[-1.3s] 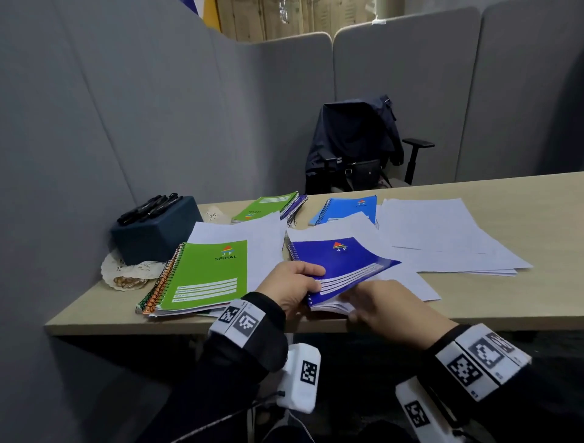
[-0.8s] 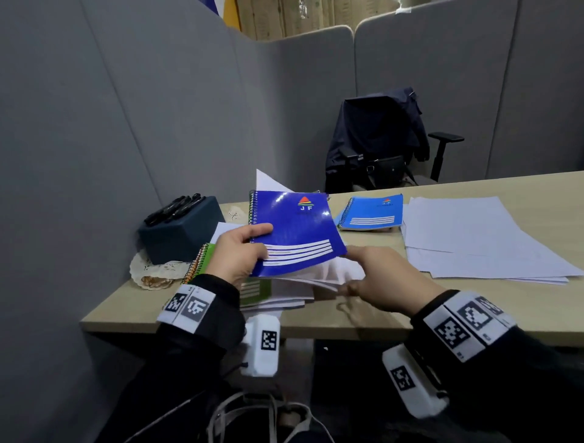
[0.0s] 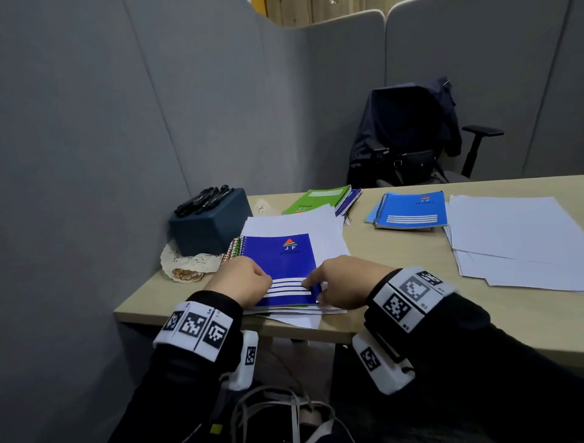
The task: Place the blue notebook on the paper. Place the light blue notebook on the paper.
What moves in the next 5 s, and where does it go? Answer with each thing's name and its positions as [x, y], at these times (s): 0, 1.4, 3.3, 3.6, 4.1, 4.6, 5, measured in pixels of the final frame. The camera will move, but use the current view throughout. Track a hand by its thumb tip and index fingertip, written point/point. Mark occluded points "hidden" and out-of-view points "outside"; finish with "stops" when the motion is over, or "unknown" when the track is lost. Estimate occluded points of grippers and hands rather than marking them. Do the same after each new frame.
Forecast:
bright blue spiral notebook: [412, 209] [404, 203] [430, 278] [431, 278] [415, 294] [405, 284] [428, 270]
white paper sheet: [511, 233] [511, 233] [482, 228] [485, 234] [435, 232] [442, 256] [466, 263]
left hand: [263, 278]/[256, 290] [386, 243]/[370, 261] [387, 242]/[387, 256] [383, 234]/[386, 245] [374, 228]/[374, 234] [377, 225]/[383, 259] [400, 223]/[396, 273]
right hand: [317, 293]/[300, 281] [436, 204]/[430, 203] [479, 264]/[502, 249] [503, 239]/[510, 239] [433, 256]/[421, 255] [429, 301]/[428, 307] [418, 323]/[422, 320]

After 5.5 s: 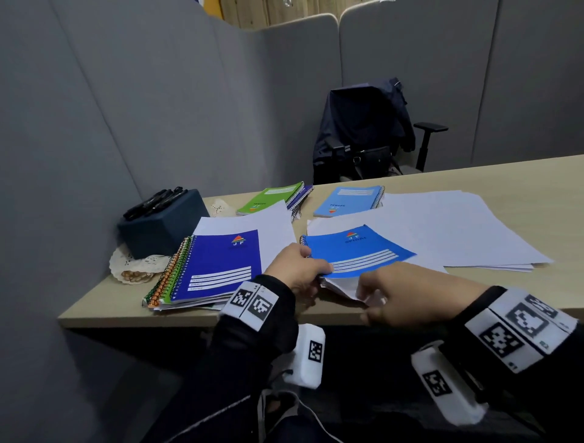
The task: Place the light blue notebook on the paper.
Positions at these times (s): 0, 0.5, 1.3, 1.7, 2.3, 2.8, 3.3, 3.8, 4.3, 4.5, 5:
bright blue spiral notebook: [356, 251] [346, 241] [218, 258] [220, 252] stops
pale blue spiral notebook: [350, 201] [350, 201] [350, 201] [350, 201] [337, 197] [329, 226] [332, 246] [341, 253] [345, 260] [353, 272] [321, 272]
white paper sheet: [392, 233] [377, 224] [265, 242] [265, 230] stops
white paper sheet: [470, 228] [470, 228] [470, 228] [470, 228] [470, 228] [470, 228] [470, 228] [470, 228] [449, 235] [443, 248] [361, 224]
left hand: [330, 266]/[314, 255] [317, 253]/[327, 232] [187, 269]/[199, 264] [263, 227]/[250, 241] [266, 230]/[255, 255] [270, 229]/[254, 254] [312, 238]/[299, 250] [364, 307]/[346, 283] [349, 273]/[348, 283] [336, 259]/[329, 268] [290, 252]/[290, 244]
right hand: [358, 314]/[356, 295] [359, 305]/[350, 287] [280, 284]/[283, 269] [320, 213]/[332, 207] [359, 213]/[363, 212] [345, 233]/[351, 225] [353, 258]/[344, 241] [424, 284]/[440, 252] [474, 310]/[468, 296] [495, 264]/[481, 262] [344, 254]/[345, 260]

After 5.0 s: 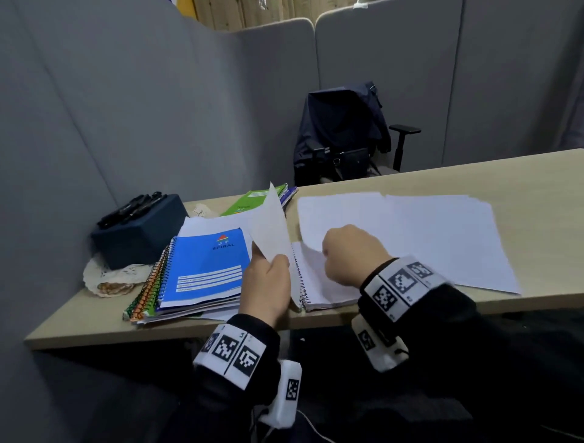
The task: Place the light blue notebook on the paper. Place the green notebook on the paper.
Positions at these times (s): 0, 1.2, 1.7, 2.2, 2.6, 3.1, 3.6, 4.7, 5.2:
pale blue spiral notebook: [313, 274] [347, 251] [374, 240] [328, 229] [275, 214] [289, 202] [338, 194] stops
green spiral notebook: [251, 201] [251, 201] [251, 201] [251, 201] [251, 201] [251, 201] [253, 198] [291, 168] [320, 202]
white paper sheet: [351, 224] [365, 228] [403, 229] [374, 222] [326, 208] [328, 187] [361, 193] stops
left hand: [280, 254]/[279, 247] [317, 263]/[300, 251] [315, 273]/[324, 259] [297, 246]/[301, 257] [240, 270]/[227, 260] [248, 245]/[235, 242] [238, 222]/[220, 239] [241, 202]/[233, 214] [302, 217]/[307, 194]
right hand: [334, 254]/[336, 260] [350, 306]/[349, 290] [357, 289]/[342, 290] [333, 292]/[320, 282] [298, 271]/[298, 265] [326, 232]/[322, 228] [289, 191]/[284, 190] [291, 140]/[293, 133] [288, 152]/[312, 159]

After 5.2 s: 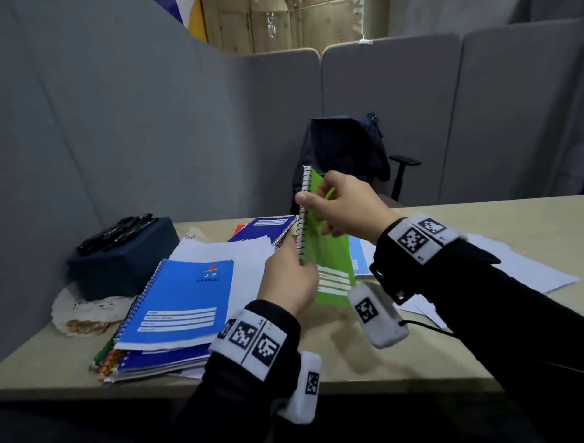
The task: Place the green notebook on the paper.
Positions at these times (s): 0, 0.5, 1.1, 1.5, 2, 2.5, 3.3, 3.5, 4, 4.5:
green spiral notebook: [324, 242] [347, 289] [342, 289] [347, 292] [350, 293] [337, 306] [321, 281] [324, 277] [348, 267] [343, 275]
white paper sheet: [511, 265] [511, 265] [511, 265] [501, 287] [476, 262] [372, 278] [370, 273] [374, 270] [384, 321] [399, 299]
left hand: [305, 263]/[312, 236] [339, 316]/[307, 264] [358, 317]/[343, 319] [335, 283]/[331, 304] [328, 273]/[328, 271] [285, 260]/[295, 235] [304, 308]/[310, 310] [319, 308]/[322, 307] [327, 299]/[337, 291] [321, 300]/[332, 284]
right hand: [295, 193]/[320, 200] [375, 318]/[379, 302] [427, 303]/[447, 290] [428, 329]/[446, 313] [525, 214]/[524, 217] [440, 260]/[408, 260] [375, 328]/[342, 300] [378, 329]/[340, 303] [382, 327]/[374, 300] [409, 274]/[395, 260]

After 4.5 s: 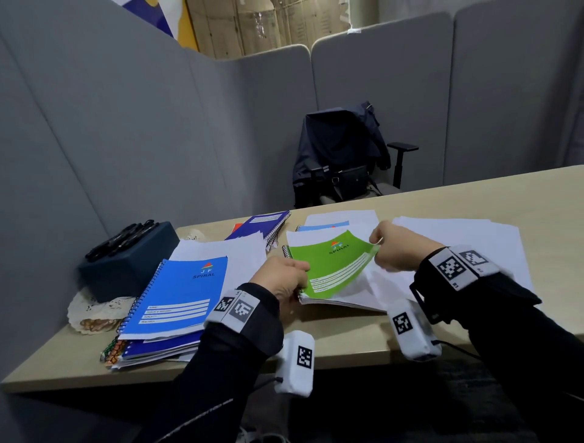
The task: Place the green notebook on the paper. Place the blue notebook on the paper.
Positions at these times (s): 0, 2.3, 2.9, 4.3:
green spiral notebook: [331, 263] [322, 237] stops
dark blue spiral notebook: [259, 226] [249, 222] [255, 206] [319, 250]
white paper sheet: [374, 279] [363, 223] stops
left hand: [302, 286]/[314, 271] [218, 265]/[212, 284] [222, 268]/[211, 280] [302, 254]/[297, 243]
right hand: [384, 255]/[372, 244] [273, 235]/[271, 228] [278, 201]/[275, 200] [354, 273]/[355, 269]

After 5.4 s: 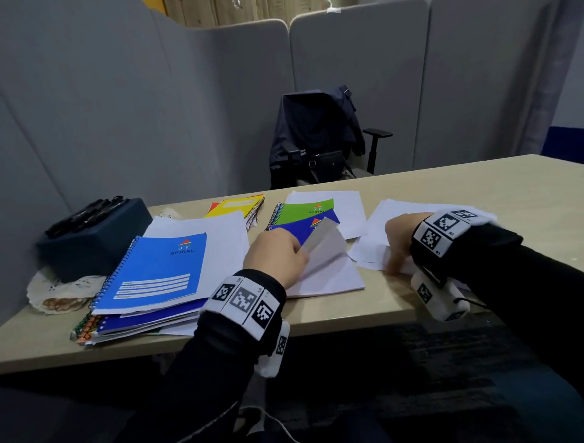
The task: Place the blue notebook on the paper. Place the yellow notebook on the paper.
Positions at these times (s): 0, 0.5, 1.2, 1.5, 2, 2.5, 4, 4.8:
dark blue spiral notebook: [315, 251] [307, 260] [289, 238] [292, 232] [302, 241] [308, 246] [297, 224] [321, 210]
white paper sheet: [388, 233] [422, 219] [331, 228] [336, 229] [348, 229] [323, 216] [307, 194] [341, 199]
yellow spiral notebook: [235, 206] [235, 206] [235, 206] [235, 206] [235, 206] [235, 206] [235, 206] [222, 204]
left hand: [299, 250]/[289, 264] [279, 226]/[283, 224] [287, 259]/[283, 261] [275, 288]/[287, 271] [272, 268]/[277, 262] [284, 261]/[290, 248] [187, 255]/[176, 273] [181, 258]/[154, 273]
right hand: [383, 274]/[404, 258] [443, 191]/[447, 197] [331, 281]/[307, 267] [318, 286]/[306, 273] [317, 296]/[312, 287] [336, 249]/[352, 260] [276, 240]/[295, 222] [248, 222]/[242, 215]

